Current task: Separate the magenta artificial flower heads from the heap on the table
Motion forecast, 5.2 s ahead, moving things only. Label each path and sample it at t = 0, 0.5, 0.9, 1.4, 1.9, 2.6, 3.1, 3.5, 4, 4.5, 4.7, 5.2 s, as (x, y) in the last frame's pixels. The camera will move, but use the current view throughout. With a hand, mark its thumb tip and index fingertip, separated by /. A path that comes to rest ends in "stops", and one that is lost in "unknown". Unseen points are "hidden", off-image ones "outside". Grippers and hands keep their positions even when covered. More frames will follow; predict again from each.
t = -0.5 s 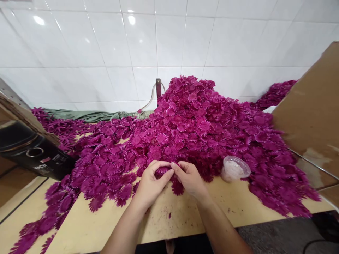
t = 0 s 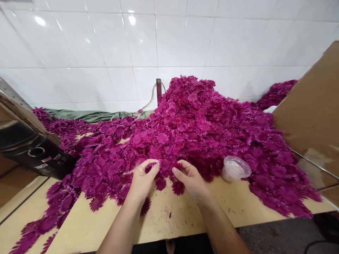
magenta artificial flower head: hidden (153, 168) (154, 171) (162, 172) (162, 170) (162, 170) (160, 176) (148, 173) hidden hidden hidden hidden
magenta artificial flower head: hidden hidden hidden hidden hidden hidden hidden (174, 165) (161, 174) (167, 167) (160, 173) (163, 178)
left hand: (161, 165)/(160, 163) (159, 165)/(155, 164) (167, 169)/(162, 168) (163, 169)/(160, 168) (157, 165)/(152, 167) (160, 166)/(154, 174) (160, 174)/(153, 178) (158, 171)/(154, 161) (169, 171)/(168, 174) (158, 164)/(156, 160) (161, 168)/(162, 165) (172, 175)/(173, 179)
right hand: (171, 169)/(173, 170) (176, 163)/(183, 176) (168, 169)/(169, 159) (169, 166)/(168, 171) (165, 164)/(164, 156) (171, 158)/(168, 164) (158, 172)/(162, 176) (175, 160)/(176, 160) (167, 163)/(175, 175) (174, 169)/(175, 167) (172, 169)/(175, 169) (171, 164)/(180, 177)

